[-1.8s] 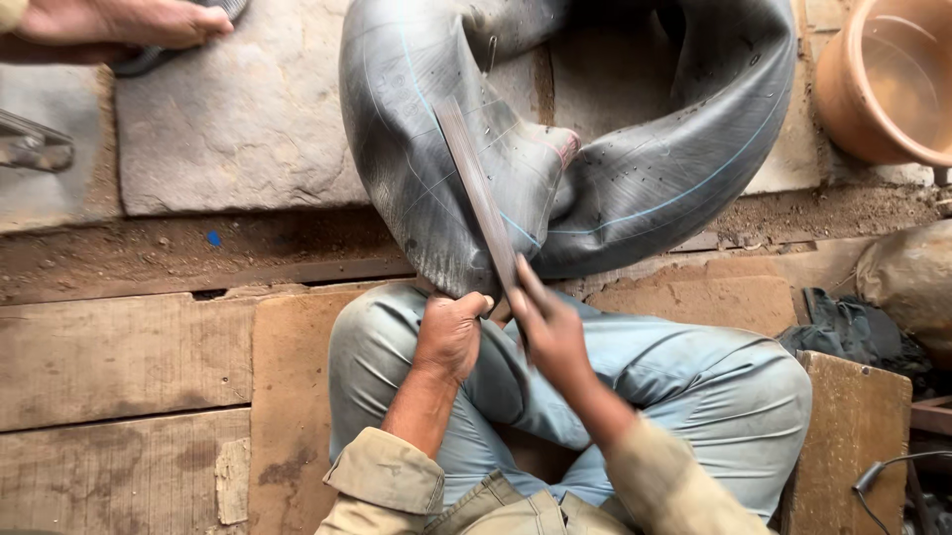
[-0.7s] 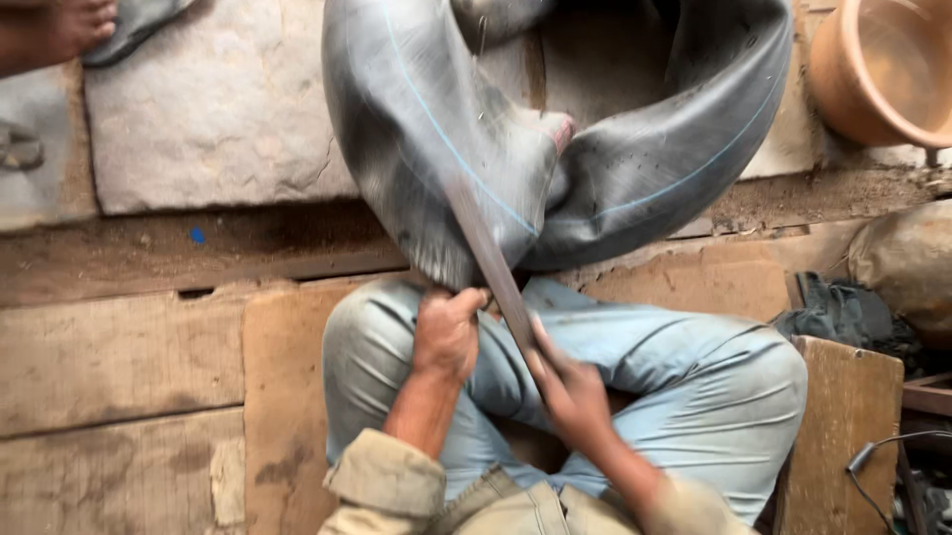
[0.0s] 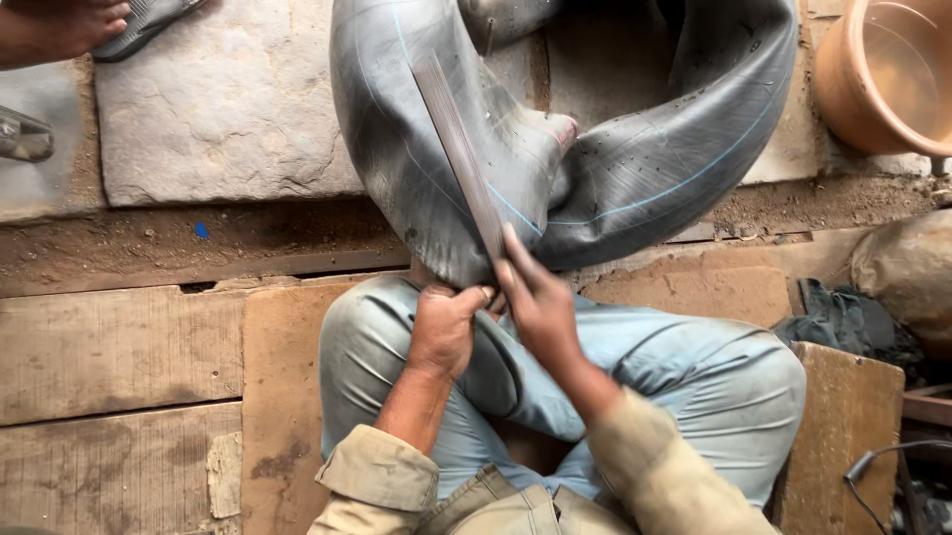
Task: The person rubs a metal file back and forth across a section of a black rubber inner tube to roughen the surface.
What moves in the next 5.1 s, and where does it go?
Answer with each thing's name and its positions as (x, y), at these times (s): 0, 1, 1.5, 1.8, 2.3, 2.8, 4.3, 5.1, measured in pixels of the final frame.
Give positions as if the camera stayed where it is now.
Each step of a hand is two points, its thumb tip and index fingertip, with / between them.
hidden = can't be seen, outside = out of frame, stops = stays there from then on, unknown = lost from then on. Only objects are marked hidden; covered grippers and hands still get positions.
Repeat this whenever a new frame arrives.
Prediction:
long flat metal file: (466, 171) (532, 340) (537, 317) (480, 172) (502, 258) (527, 342) (487, 164) (551, 293)
left hand: (488, 285)/(494, 272) (489, 298)/(492, 275) (487, 298)/(488, 271) (485, 296)/(490, 272) (494, 302)/(499, 278) stops
right hand: (508, 277)/(513, 242) (564, 407)/(562, 368) (572, 389)/(570, 357) (513, 266)/(516, 233) (534, 352)/(537, 317) (561, 410)/(564, 368) (524, 266)/(528, 232) (586, 365)/(590, 325)

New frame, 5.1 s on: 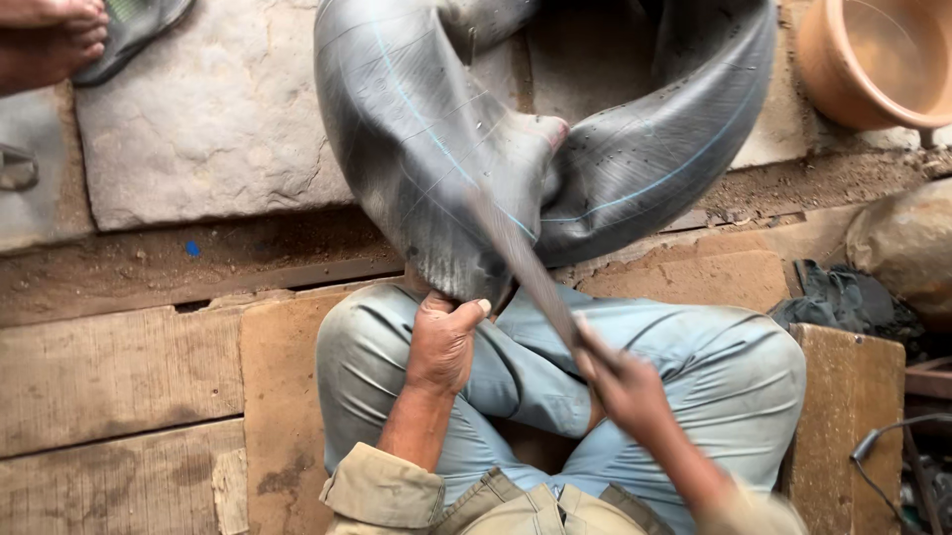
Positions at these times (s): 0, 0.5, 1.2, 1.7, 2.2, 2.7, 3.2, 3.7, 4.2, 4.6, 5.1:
long flat metal file: (538, 288) (492, 197) (530, 294) (491, 181) (472, 186) (490, 241) (526, 332) (541, 338) (528, 268) (480, 174) (473, 252)
left hand: (481, 306)/(480, 276) (483, 303)/(483, 283) (491, 314)/(487, 285) (489, 310)/(493, 285) (482, 307)/(488, 288) (494, 309)/(499, 296) (489, 311)/(495, 288) (484, 313)/(487, 294) (480, 315)/(485, 286) (483, 314)/(489, 288) (474, 310)/(469, 276)
right hand: (578, 356)/(579, 317) (531, 289)/(537, 252) (572, 365)/(572, 332) (531, 286)/(532, 253) (504, 263)/(507, 231) (526, 326)/(524, 295) (555, 410)/(549, 372) (576, 406)/(576, 371) (556, 342)/(559, 310) (518, 271)/(521, 240) (513, 331)/(517, 295)

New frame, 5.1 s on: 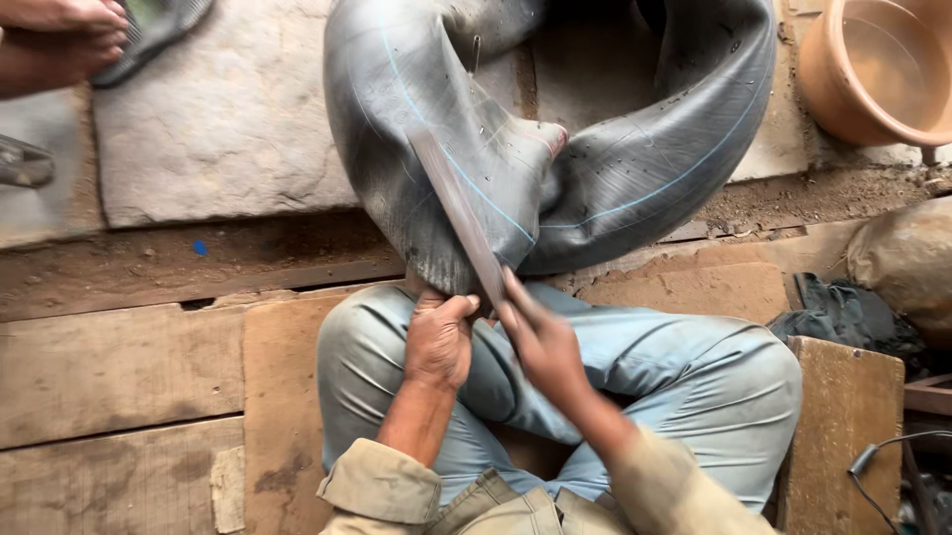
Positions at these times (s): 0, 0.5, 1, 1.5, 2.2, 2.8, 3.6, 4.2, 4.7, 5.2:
long flat metal file: (473, 241) (495, 297) (528, 345) (520, 309) (527, 345) (527, 346) (496, 291) (497, 302) (536, 351) (524, 287)
left hand: (472, 298)/(468, 265) (471, 301)/(472, 274) (470, 302)/(470, 276) (470, 306)/(463, 270) (463, 303)/(455, 273) (467, 305)/(458, 269) (474, 304)/(472, 276) (479, 311)/(482, 286) (476, 312)/(474, 286) (477, 315)/(476, 293)
right hand: (511, 320)/(515, 285) (531, 368)/(534, 330) (561, 405)/(563, 368) (564, 378)/(562, 341) (570, 404)/(567, 365) (567, 402)/(565, 362) (532, 373)/(535, 336) (534, 377)/(536, 338) (580, 420)/(579, 381) (570, 367)/(571, 332)

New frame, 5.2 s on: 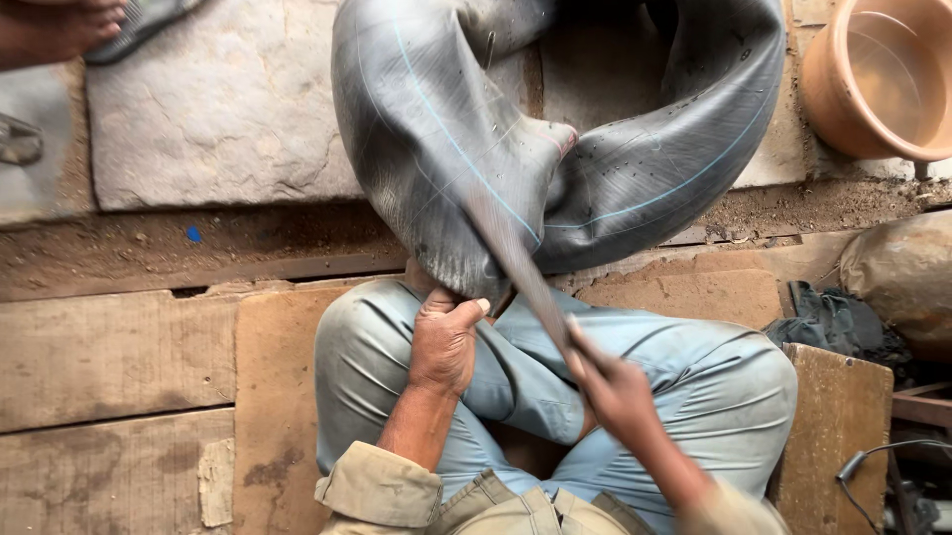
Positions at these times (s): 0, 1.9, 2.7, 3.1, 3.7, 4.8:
long flat metal file: (528, 282) (534, 303) (511, 304) (533, 294) (529, 291) (506, 200)
left hand: (483, 307)/(482, 285) (487, 312)/(488, 290) (491, 308)/(495, 293) (495, 316)/(493, 295) (493, 319)/(495, 293) (488, 318)/(493, 301)
right hand: (572, 362)/(573, 329) (571, 381)/(568, 349) (544, 373)/(548, 336) (574, 373)/(575, 338) (565, 370)/(563, 337) (540, 301)/(543, 269)

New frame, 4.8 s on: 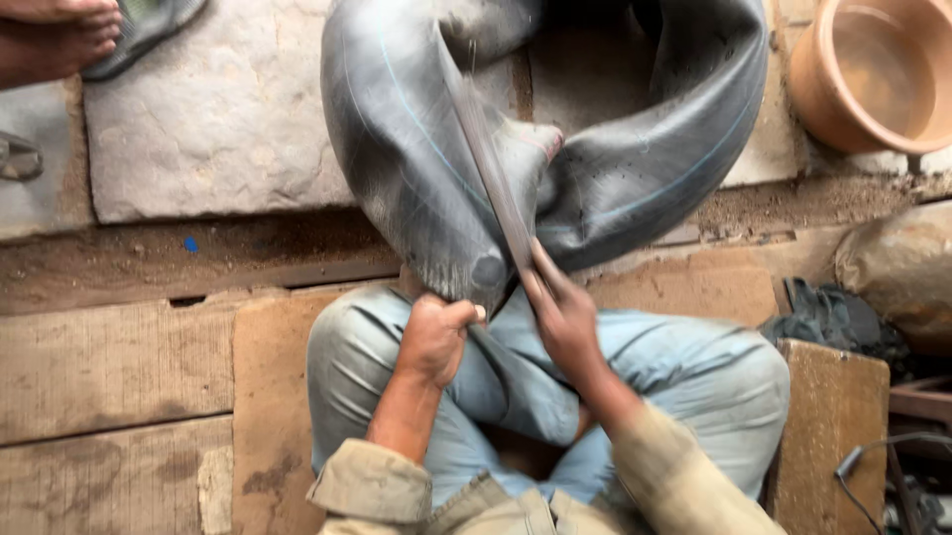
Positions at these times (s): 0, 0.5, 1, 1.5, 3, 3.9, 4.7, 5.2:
long flat metal file: (497, 190) (471, 180) (476, 249) (517, 319) (473, 172) (532, 336) (479, 200) (500, 299)
right hand: (532, 289)/(535, 258) (509, 274)/(515, 241) (512, 325)/(516, 291) (544, 383)/(545, 349) (516, 281)/(521, 249) (560, 404)/(561, 369) (513, 292)/(519, 262) (533, 375)/(537, 341)

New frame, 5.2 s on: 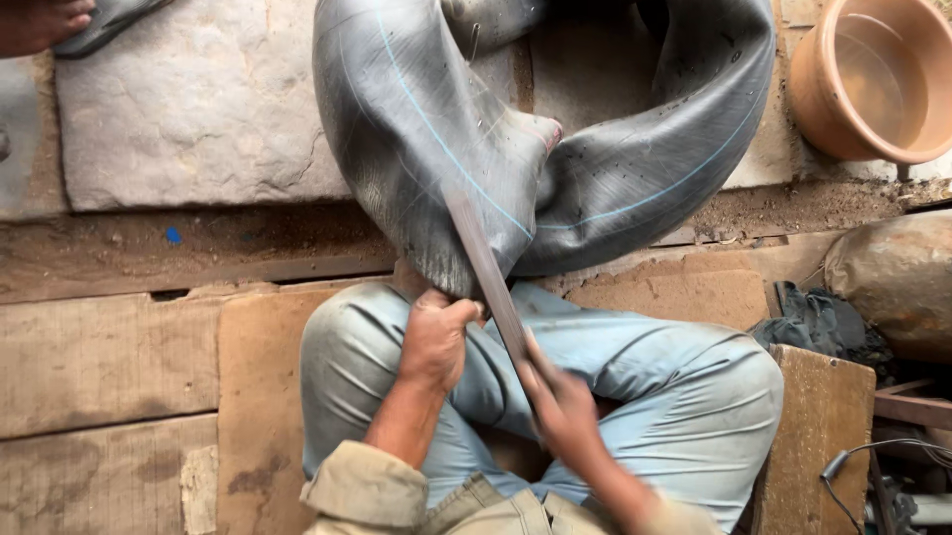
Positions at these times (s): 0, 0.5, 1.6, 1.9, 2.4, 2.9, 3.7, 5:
long flat metal file: (495, 294) (521, 348) (514, 293) (465, 244) (505, 329) (523, 337) (490, 261) (470, 200)
left hand: (478, 308)/(483, 295) (465, 303)/(466, 281) (466, 306)/(462, 284) (468, 306)/(469, 281) (472, 313)/(474, 288) stops
right hand: (528, 372)/(532, 338) (554, 411)/(556, 377) (550, 367)/(547, 335) (505, 329)/(509, 296) (535, 396)/(538, 361) (562, 394)/(561, 358) (519, 336)/(522, 300) (507, 301)/(513, 267)

